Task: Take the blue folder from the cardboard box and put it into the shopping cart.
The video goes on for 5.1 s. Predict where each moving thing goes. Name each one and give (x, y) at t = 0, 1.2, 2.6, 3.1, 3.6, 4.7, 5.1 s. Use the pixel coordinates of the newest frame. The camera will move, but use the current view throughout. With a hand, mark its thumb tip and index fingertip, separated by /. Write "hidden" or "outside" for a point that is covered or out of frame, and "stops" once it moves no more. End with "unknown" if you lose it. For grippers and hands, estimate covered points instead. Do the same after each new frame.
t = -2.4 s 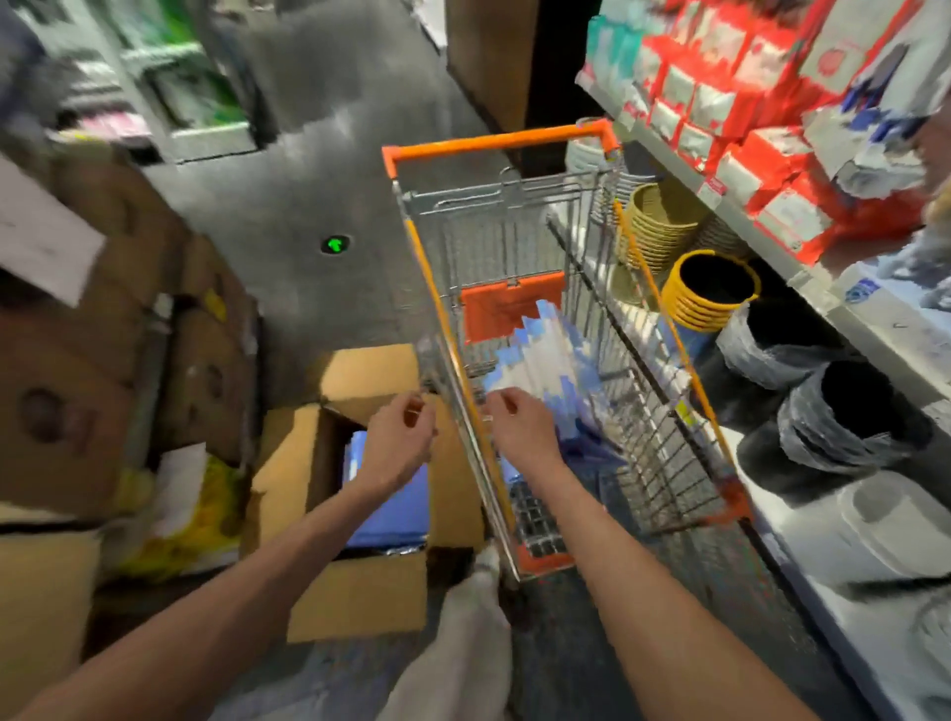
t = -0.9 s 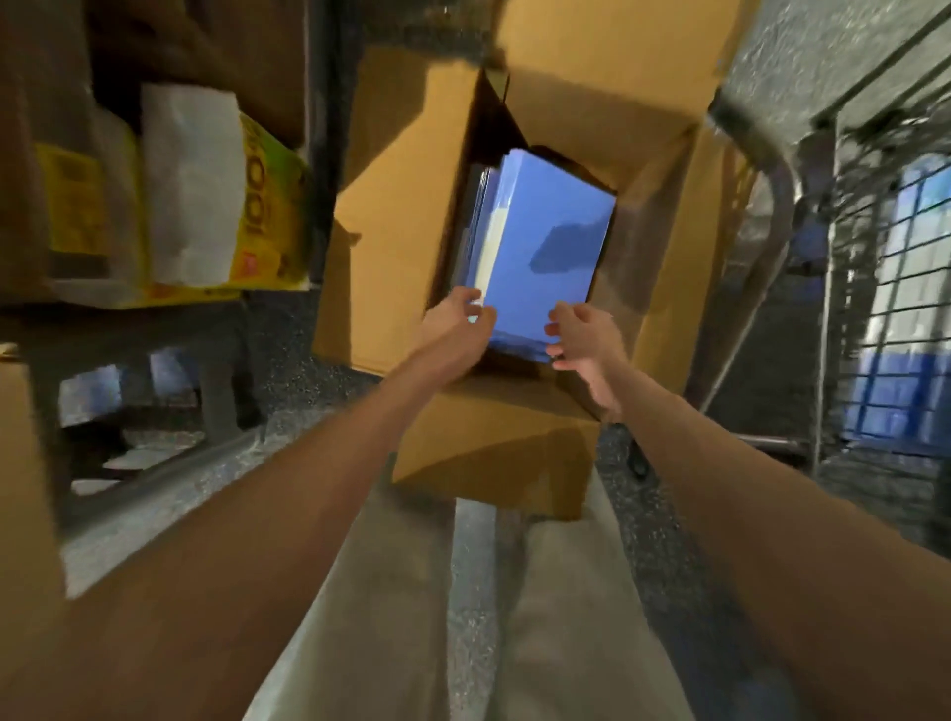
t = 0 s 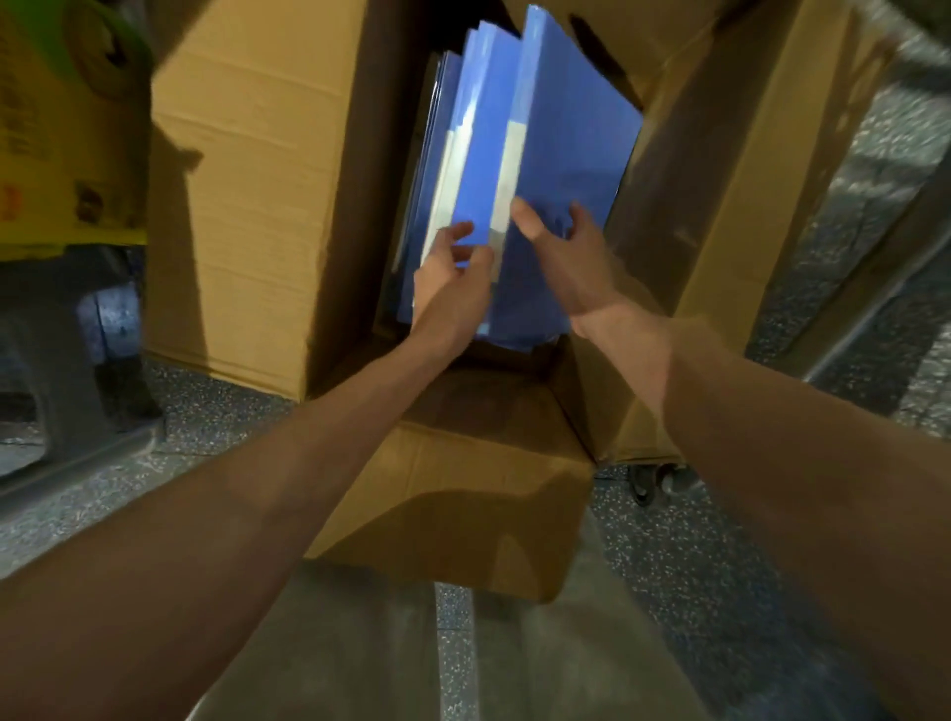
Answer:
pair of blue A4 folders: (542, 178) (575, 185) hidden hidden hidden hidden outside
left hand: (482, 244)/(470, 225) (472, 235)/(514, 271) unknown
right hand: (513, 200)/(562, 206) (537, 235)/(567, 230) unknown

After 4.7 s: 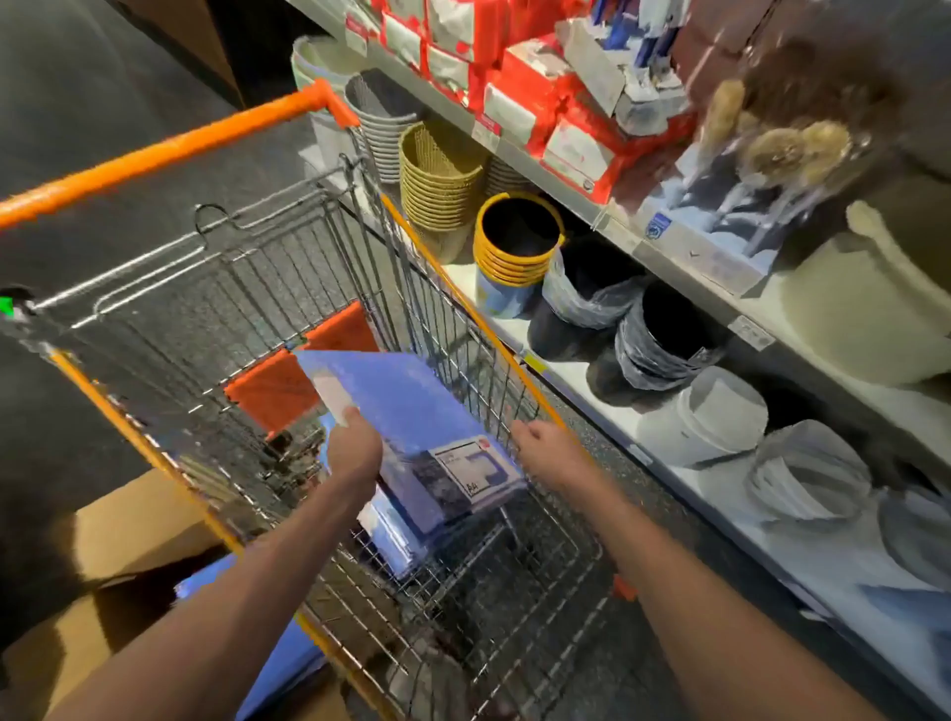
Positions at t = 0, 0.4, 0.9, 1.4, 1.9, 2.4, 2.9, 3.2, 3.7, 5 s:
pair of blue A4 folders: (409, 434) (429, 422) (432, 427) (432, 427) (432, 427) (432, 427) hidden hidden hidden hidden
pair of blue A4 folders: (272, 647) (272, 647) (272, 647) (272, 647) (272, 647) (272, 647) (272, 647) (272, 647) (242, 609) (240, 612)
left hand: (345, 408)/(354, 436) (402, 385)/(399, 429) (401, 402)/(396, 422) outside outside outside outside (211, 683)/(210, 679) (221, 660)/(218, 668) (195, 672)/(220, 658)
right hand: (511, 418)/(525, 451) (506, 423)/(512, 451) (484, 450)/(491, 468) outside outside outside (186, 705)/outside (243, 644)/(255, 646) (259, 626)/(268, 635) (226, 627)/(257, 588)

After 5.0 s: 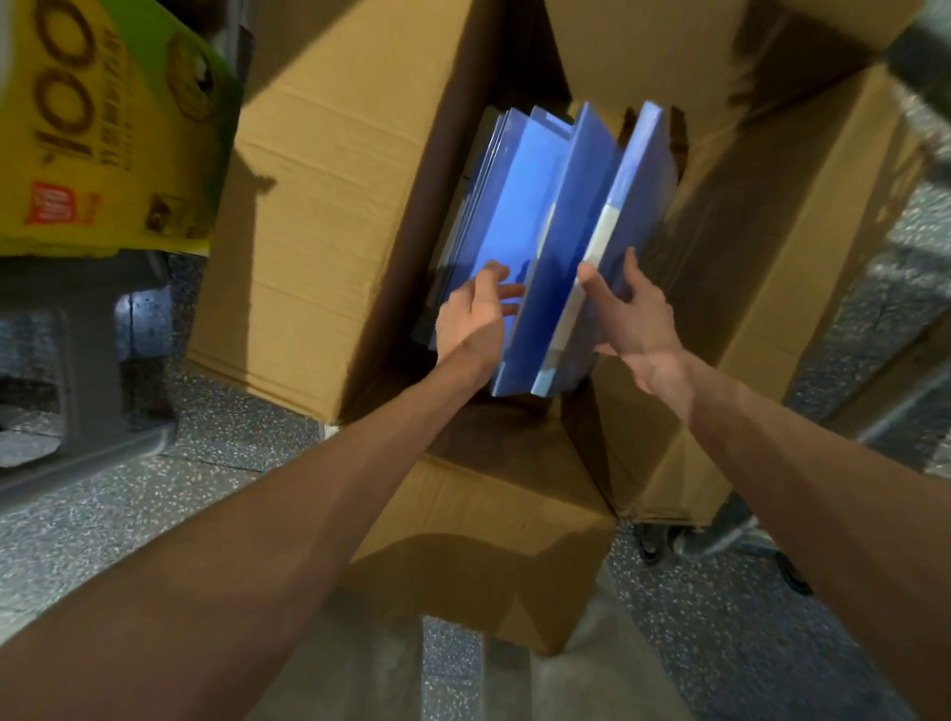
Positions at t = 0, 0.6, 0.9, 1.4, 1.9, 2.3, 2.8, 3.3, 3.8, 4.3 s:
pair of blue A4 folders: (582, 250) (667, 292) (672, 340) hidden hidden hidden hidden hidden hidden hidden
left hand: (489, 265)/(512, 278) (544, 305)/(562, 318) (564, 319)/(579, 174) unknown
right hand: (578, 259)/(626, 247) (655, 305)/(670, 314) (707, 355)/(715, 362) unknown

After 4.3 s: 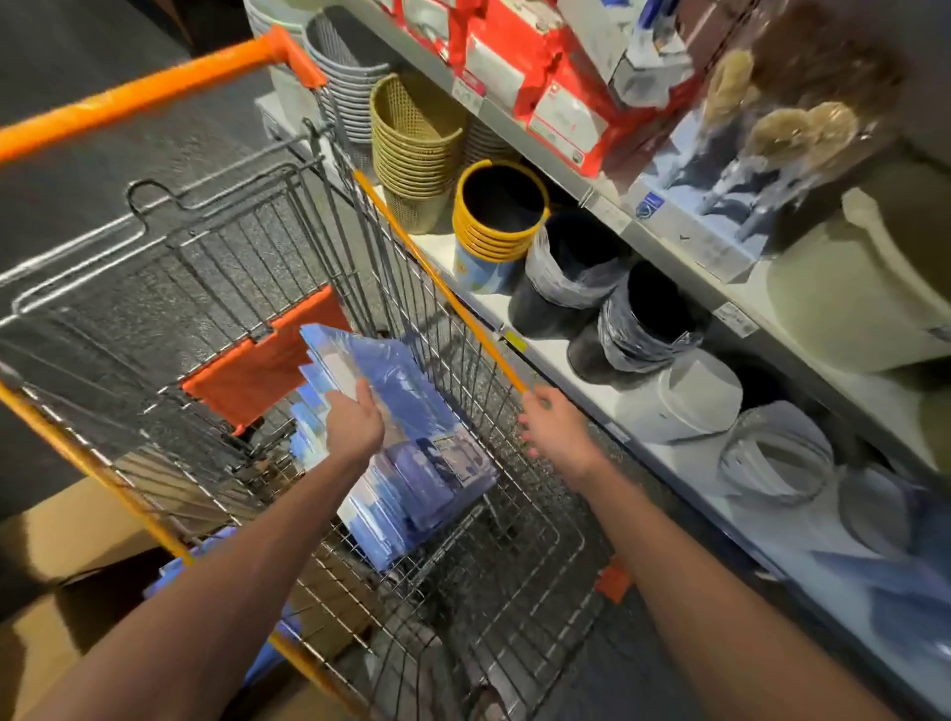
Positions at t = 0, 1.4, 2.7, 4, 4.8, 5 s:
pair of blue A4 folders: (401, 419) outside hidden hidden hidden hidden
left hand: (358, 377)/(335, 400) outside (104, 720)/outside (178, 632)/(202, 621) (176, 639)/(174, 649) (178, 628)/(201, 618)
right hand: (524, 394)/(526, 394) outside (162, 701)/(175, 708) (211, 604)/(237, 584) (231, 594)/(242, 571) (222, 595)/(239, 574)

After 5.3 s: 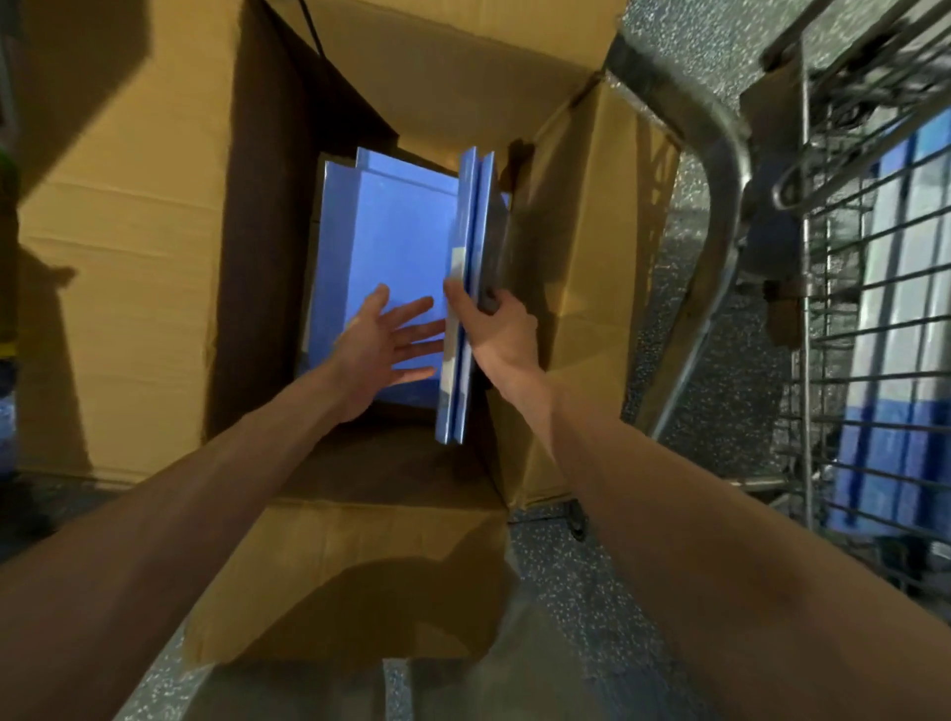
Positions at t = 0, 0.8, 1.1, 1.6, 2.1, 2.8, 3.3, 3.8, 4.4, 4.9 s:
pair of blue A4 folders: (470, 294) (562, 351) hidden hidden hidden hidden hidden hidden outside outside
right hand: (444, 280)/(465, 300) (685, 371)/(657, 406) unknown

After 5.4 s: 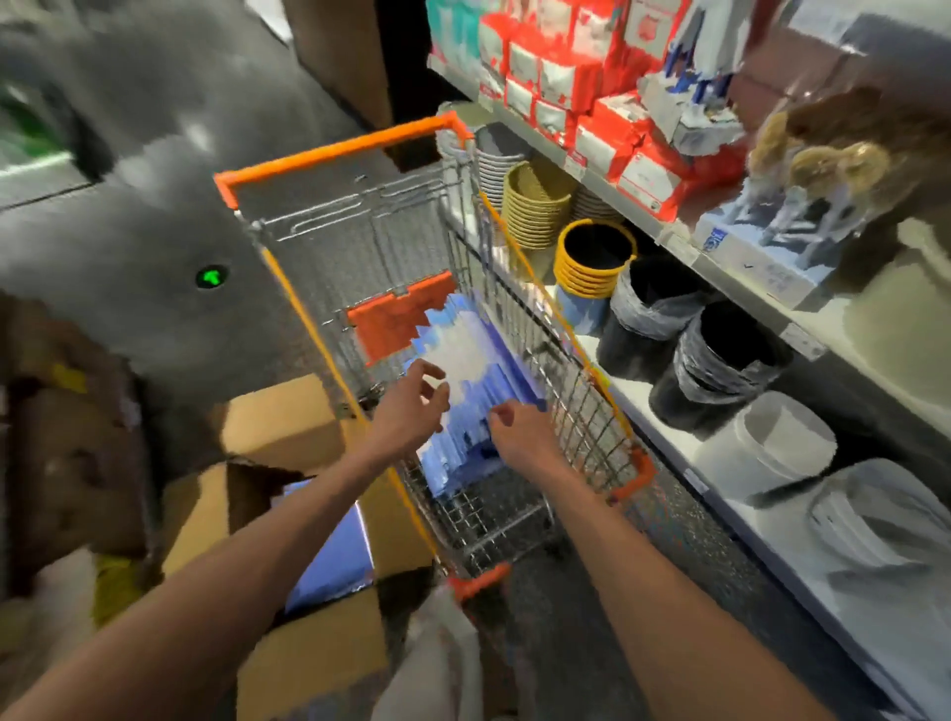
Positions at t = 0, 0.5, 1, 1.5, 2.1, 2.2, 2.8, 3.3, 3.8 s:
pair of blue A4 folders: (330, 553) (330, 553) (330, 553) (330, 553) (314, 518) (316, 519) (319, 510) (319, 515) (344, 498)
left hand: (445, 383)/(441, 379) (221, 569)/(227, 570) (139, 556)/(150, 563) (219, 528)/(220, 534) (291, 546)/(278, 550) (294, 546)/(280, 550) (297, 525)/(315, 522) (286, 532)/(288, 540) (303, 524)/(334, 522)
right hand: (494, 415)/(493, 430) (298, 552)/(305, 571) (181, 538)/(176, 556) (261, 515)/(264, 526) (319, 534)/(323, 542) (325, 533)/(327, 542) (299, 509)/(322, 500) (308, 510)/(315, 505) (318, 505)/(329, 497)

